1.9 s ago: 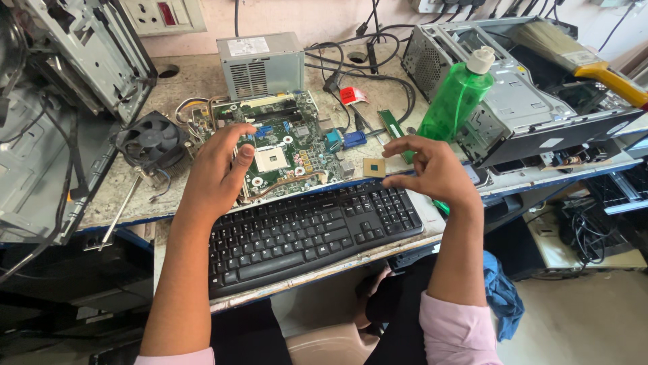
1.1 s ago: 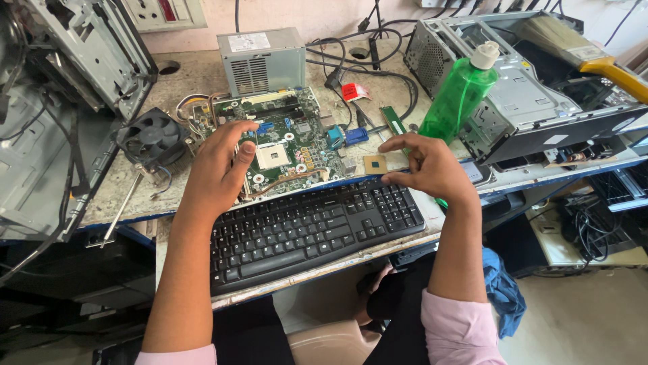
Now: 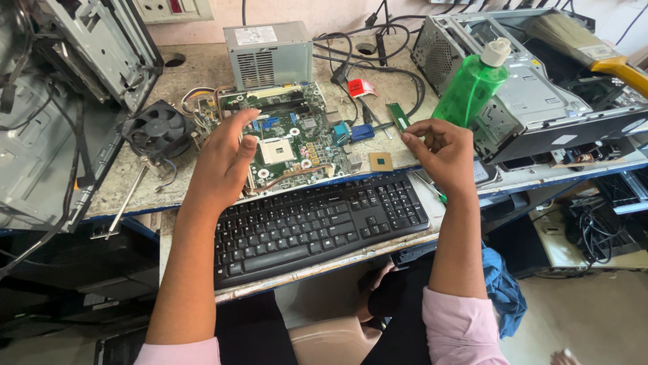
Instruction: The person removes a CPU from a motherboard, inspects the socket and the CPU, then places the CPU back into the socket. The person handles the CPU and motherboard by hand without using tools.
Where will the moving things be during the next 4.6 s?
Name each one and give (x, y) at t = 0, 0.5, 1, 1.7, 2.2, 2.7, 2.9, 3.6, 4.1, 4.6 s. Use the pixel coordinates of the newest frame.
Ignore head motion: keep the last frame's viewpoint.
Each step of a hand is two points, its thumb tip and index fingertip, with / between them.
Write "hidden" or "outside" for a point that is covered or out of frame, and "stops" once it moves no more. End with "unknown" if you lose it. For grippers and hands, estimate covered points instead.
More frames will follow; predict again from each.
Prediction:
left hand: (251, 137)/(253, 112) (148, 131)/(206, 89) (137, 147)/(193, 103) (186, 141)/(236, 109) (187, 142)/(242, 115) (180, 139)/(241, 118) (176, 138)/(241, 117) (181, 137)/(249, 126) (185, 137)/(250, 126) (189, 137)/(252, 128)
right hand: (405, 138)/(408, 133) (404, 136)/(407, 132) (404, 138)/(406, 133) (383, 177)/(384, 156) (375, 177)/(374, 151) (377, 173)/(374, 157) (377, 173)/(375, 156) (376, 173)/(374, 148) (378, 177)/(376, 140) (379, 178)/(376, 141)

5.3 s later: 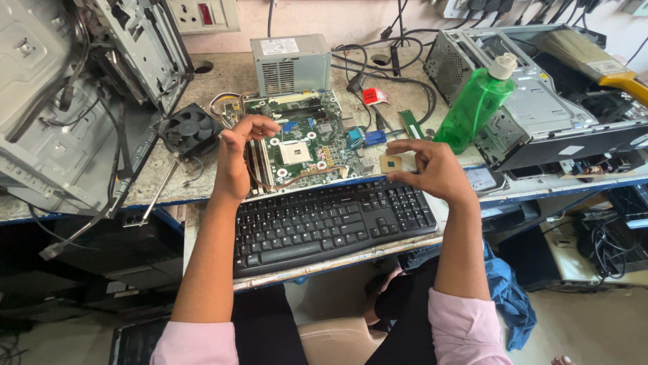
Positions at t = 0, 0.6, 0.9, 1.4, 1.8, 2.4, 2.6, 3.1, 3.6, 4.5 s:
left hand: (221, 137)/(275, 129) (212, 142)/(269, 139) (208, 142)/(267, 139) (216, 156)/(270, 141) (215, 147)/(258, 136) (256, 137)/(288, 132) (273, 138)/(293, 132) stops
right hand: (391, 178)/(391, 147) (374, 202)/(375, 187) (377, 218)/(377, 200) unknown

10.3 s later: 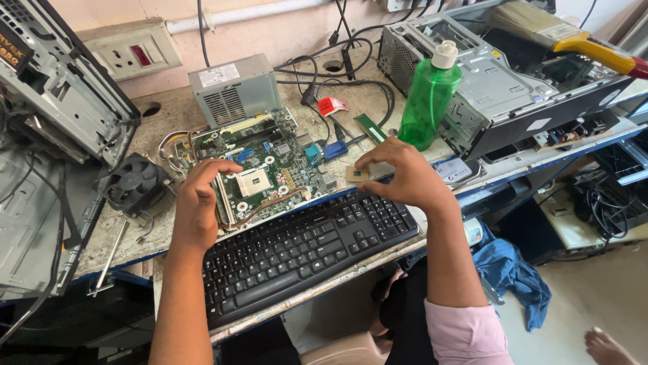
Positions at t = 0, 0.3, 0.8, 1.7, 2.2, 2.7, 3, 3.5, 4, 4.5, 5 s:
square CPU chip with gold pins and silver lid: (357, 174) (357, 163) (357, 160) (356, 160) (357, 160) (357, 161) (357, 165) (357, 168) stops
right hand: (361, 189)/(359, 168) (361, 168)/(359, 155) (359, 165)/(357, 151) (359, 165)/(357, 151) (356, 167)/(355, 155) (356, 169)/(359, 159) (355, 172)/(360, 162) (353, 175)/(356, 165) (359, 176)/(357, 165) stops

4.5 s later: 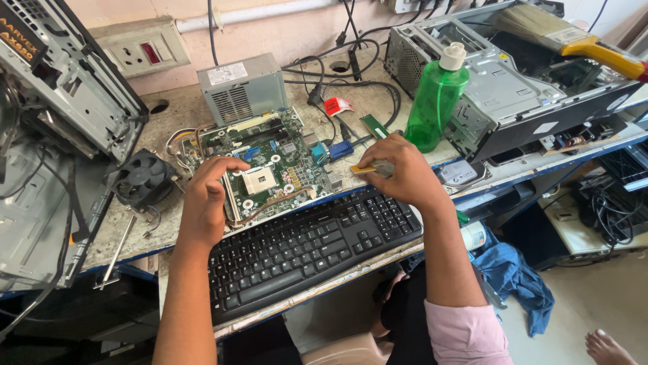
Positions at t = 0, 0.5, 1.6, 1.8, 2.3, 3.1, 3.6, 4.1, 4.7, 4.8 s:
square CPU chip with gold pins and silver lid: (362, 169) (363, 170) (361, 171) (361, 171) (361, 171) (341, 160) (286, 182) (272, 204) stops
left hand: (210, 184)/(244, 169) (207, 184)/(244, 170) (207, 185)/(244, 170) (207, 185)/(242, 170) (207, 186)/(242, 170) (256, 187)/(244, 176) (284, 218)/(252, 161) (285, 226)/(271, 186) stops
right hand: (366, 176)/(363, 166) (366, 177)/(363, 165) (365, 181)/(361, 168) (365, 181)/(361, 168) (367, 181)/(361, 168) (341, 168)/(342, 158) (290, 179)/(288, 178) (278, 203)/(275, 199) (276, 203)/(279, 209) (275, 203)/(279, 209)

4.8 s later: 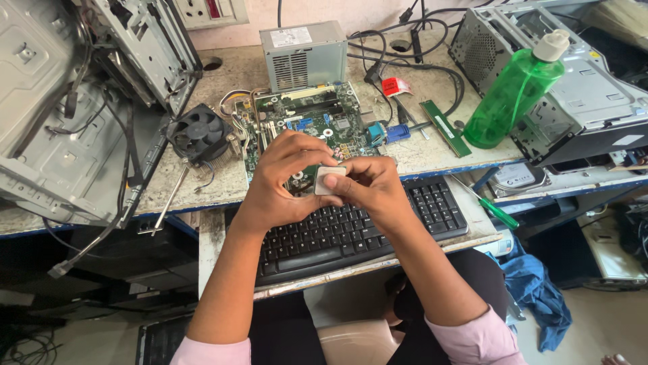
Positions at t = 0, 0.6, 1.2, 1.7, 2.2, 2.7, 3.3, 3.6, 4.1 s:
square CPU chip with gold pins and silver lid: (330, 180) (321, 173) (322, 176) (323, 175) (322, 172) (323, 174) (321, 167) stops
left hand: (345, 205)/(332, 166) (339, 197)/(322, 156) (339, 201)/(326, 158) (340, 202)/(325, 156) (340, 198)/(324, 152) (337, 197)/(323, 152) (336, 189)/(319, 149) (334, 185)/(316, 145) (333, 186)/(320, 149)
right hand: (330, 179)/(331, 186) (337, 191)/(335, 153) (339, 194)/(335, 155) (339, 192)/(337, 156) (340, 191)/(333, 157) (340, 192)/(312, 176) (357, 183)/(314, 169) (365, 180)/(323, 164) (358, 181)/(311, 173)

